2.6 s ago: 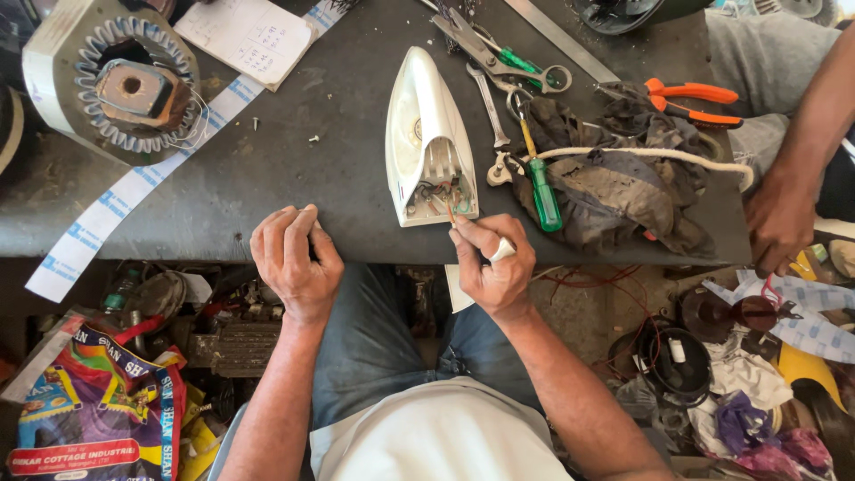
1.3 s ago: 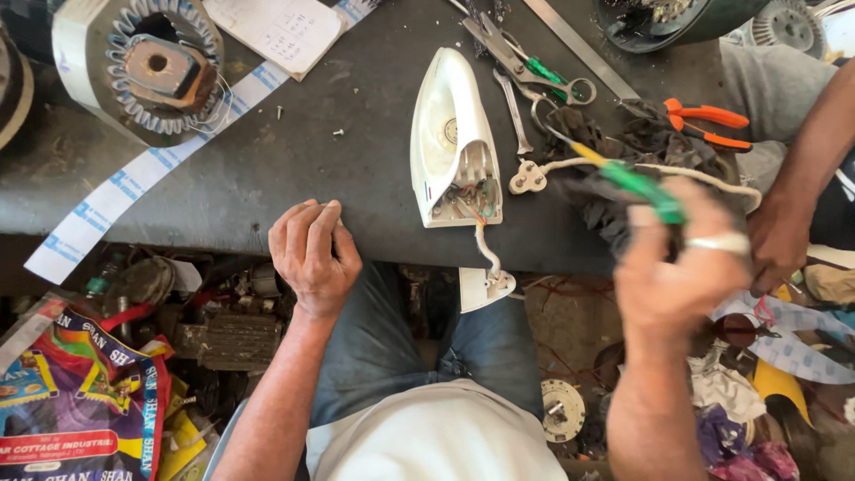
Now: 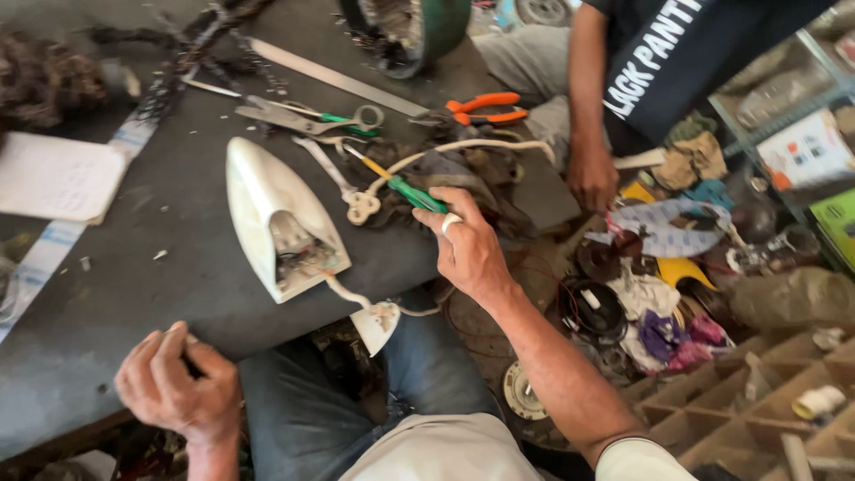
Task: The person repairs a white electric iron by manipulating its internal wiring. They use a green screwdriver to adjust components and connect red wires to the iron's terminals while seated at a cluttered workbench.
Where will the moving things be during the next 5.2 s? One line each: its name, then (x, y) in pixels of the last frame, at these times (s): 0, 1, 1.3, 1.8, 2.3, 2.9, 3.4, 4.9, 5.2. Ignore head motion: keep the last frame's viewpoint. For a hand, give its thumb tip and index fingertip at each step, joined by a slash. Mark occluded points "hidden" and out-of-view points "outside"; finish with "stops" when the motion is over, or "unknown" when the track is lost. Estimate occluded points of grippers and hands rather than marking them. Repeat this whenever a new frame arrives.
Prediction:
green-handled screwdriver with yellow sleeve: (403, 190) (406, 131) (493, 244) (524, 269) (469, 275) (483, 250) (393, 263) (440, 262) (397, 281)
left hand: (182, 344)/(183, 336) (179, 351)/(171, 338) (190, 352)/(185, 341) (194, 346)/(190, 334) (185, 347)/(180, 336) (208, 351)/(198, 339) (312, 349)/(279, 332) (319, 318)/(320, 310) (318, 320)/(318, 311)
right hand: (437, 226)/(421, 211) (403, 127)/(423, 93) (491, 250)/(528, 208) (518, 263)/(584, 236) (477, 265)/(541, 249) (451, 246)/(497, 214) (371, 231)/(387, 214) (444, 262)/(491, 223) (402, 279)/(455, 240)

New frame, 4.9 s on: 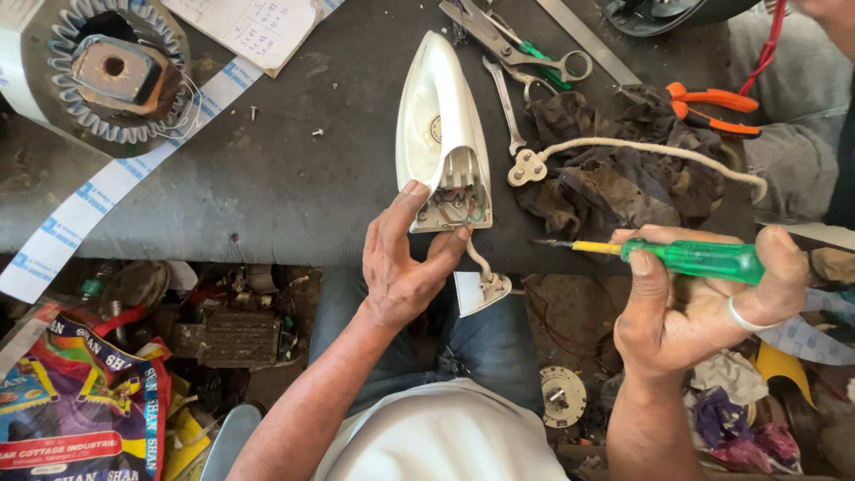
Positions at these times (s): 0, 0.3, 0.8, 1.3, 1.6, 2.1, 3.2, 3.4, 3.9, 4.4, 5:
green-handled screwdriver with yellow sleeve: (661, 254) (639, 260) (549, 203) (527, 208) (523, 202) (474, 159) (478, 165) (492, 168) (501, 152) (503, 154) (493, 152)
left hand: (454, 232)/(467, 229) (452, 234)/(464, 229) (449, 234)/(460, 224) (451, 234)/(459, 226) (452, 233)/(461, 224) (454, 235)/(465, 227) (452, 227)/(459, 223) (447, 225)/(457, 220) (447, 213)/(438, 194) (464, 170)/(480, 143) (470, 164)/(464, 147)
right hand: (645, 250)/(765, 242) (618, 254)/(755, 254) (528, 207)/(645, 166) (507, 210)/(606, 170) (501, 205)/(592, 160) (503, 147)/(505, 101) (473, 166)/(479, 80) (480, 155)/(499, 81) (489, 119)/(507, 49) (490, 114)/(498, 46) (488, 133)/(506, 36)

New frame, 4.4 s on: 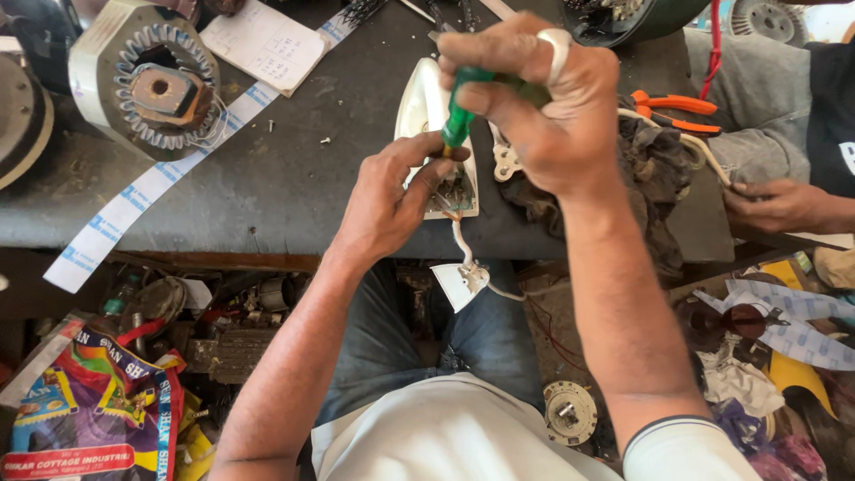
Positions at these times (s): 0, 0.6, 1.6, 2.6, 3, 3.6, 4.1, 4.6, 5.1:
green-handled screwdriver with yellow sleeve: (458, 123) (451, 120) (458, 113) (466, 99) (455, 102) (464, 99) (469, 102) stops
left hand: (445, 163)/(456, 140) (451, 160)/(445, 147) (453, 160)/(441, 142) (444, 215)/(430, 193) (445, 216)/(430, 196) (447, 220)/(434, 200) (446, 222)/(433, 204) stops
right hand: (446, 93)/(444, 41) (444, 105)/(450, 34) (425, 105)/(442, 25) (437, 115)/(437, 0) (439, 120)/(432, 6) (458, 122)/(454, 19) (456, 118)/(462, 19) (444, 119)/(463, 25) (443, 129)/(449, 29)

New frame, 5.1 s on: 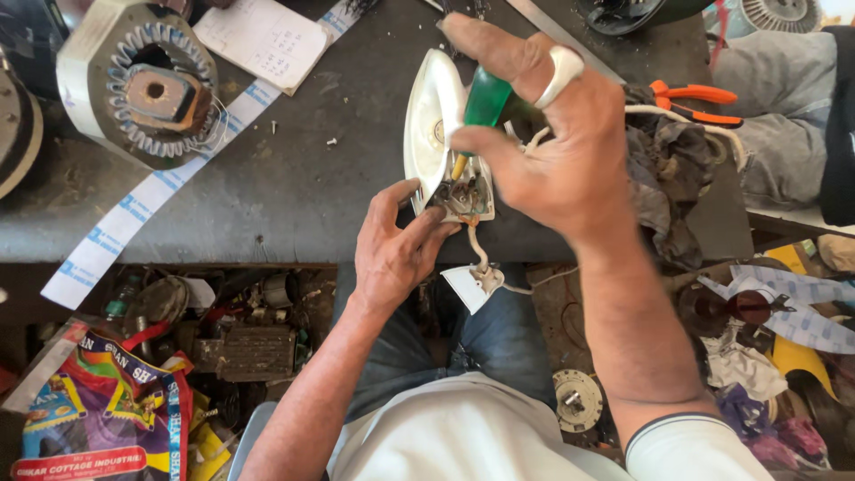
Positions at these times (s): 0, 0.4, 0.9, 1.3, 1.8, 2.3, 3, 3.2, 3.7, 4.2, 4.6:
green-handled screwdriver with yellow sleeve: (480, 118) (486, 110) (471, 124) (464, 117) (703, 164) (538, 133) (537, 143) stops
iron's power cord with wire ends and white rear cover: (480, 274) (480, 274) (480, 274) (480, 274) (480, 274) (480, 274) (476, 285) (457, 282) (467, 284) (470, 289) (473, 291)
small metal screw: (331, 140) (331, 140) (331, 140) (331, 140) (331, 140) hidden hidden hidden hidden (455, 225) (458, 227)
left hand: (452, 227)/(438, 210) (453, 230)/(440, 211) (452, 230)/(439, 213) (453, 225)/(439, 209) (371, 174)/(371, 168) (349, 137)/(341, 133) (375, 180)/(372, 176) (424, 240)/(420, 234) (441, 251)/(434, 237) (443, 237)/(444, 217) (448, 238)/(449, 222)
right hand: (452, 137)/(460, 28) (460, 131)/(481, 27) (456, 136)/(456, 48) (439, 127)/(450, 45) (689, 171)/(758, 158) (534, 167)/(547, 145) (483, 220)/(488, 208) (452, 251)/(458, 239) (476, 246)/(475, 239) (462, 234)/(468, 223) (463, 231)/(470, 220)

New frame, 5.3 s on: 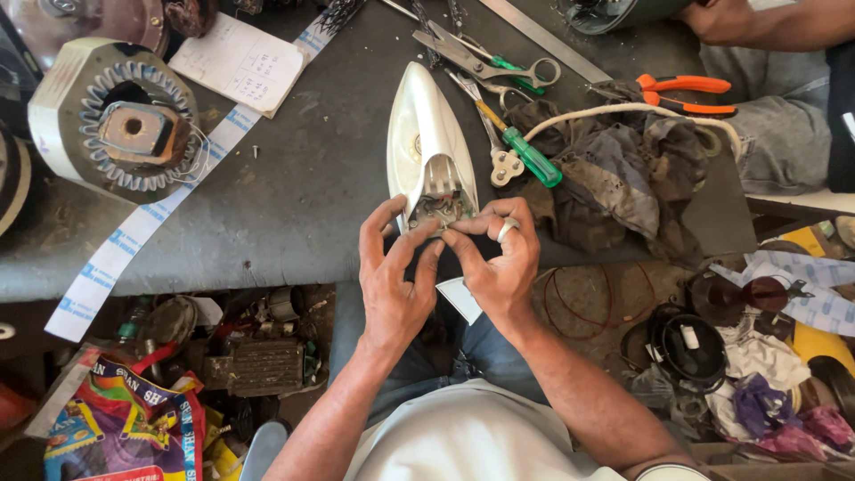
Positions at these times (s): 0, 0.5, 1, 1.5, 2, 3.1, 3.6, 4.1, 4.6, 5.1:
left hand: (433, 245)/(435, 222) (423, 222)/(437, 199) (421, 219)/(431, 199) (415, 225)/(427, 198) (418, 223)/(426, 201) (426, 216)/(431, 198) (435, 210)/(432, 192) (438, 209)/(437, 194) (435, 221)/(440, 190) (427, 200)/(403, 147)
right hand: (450, 232)/(461, 224) (457, 220)/(466, 212) (451, 220)/(457, 208) (453, 219)/(458, 204) (454, 219)/(456, 204) (453, 218)/(452, 197) (450, 222)/(450, 200) (457, 216)/(460, 201) (464, 212)/(467, 200) (462, 211)/(467, 201)

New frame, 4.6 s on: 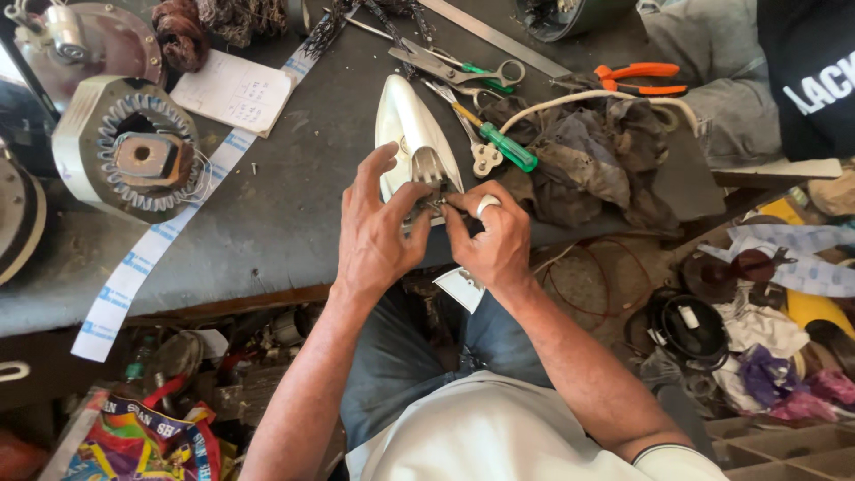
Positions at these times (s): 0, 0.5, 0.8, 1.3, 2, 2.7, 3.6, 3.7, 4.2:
iron's power cord with wire ends and white rear cover: (462, 283) (470, 282) (468, 283) (464, 283) (447, 283) (440, 283) (446, 285) (446, 287) (453, 279)
left hand: (424, 219)/(425, 189) (414, 201)/(388, 153) (408, 204)/(397, 164) (411, 202)/(411, 181) (411, 208)/(421, 188) (409, 208)/(420, 193) (414, 210)/(423, 189) (413, 207)/(424, 188) (413, 217)/(421, 192)

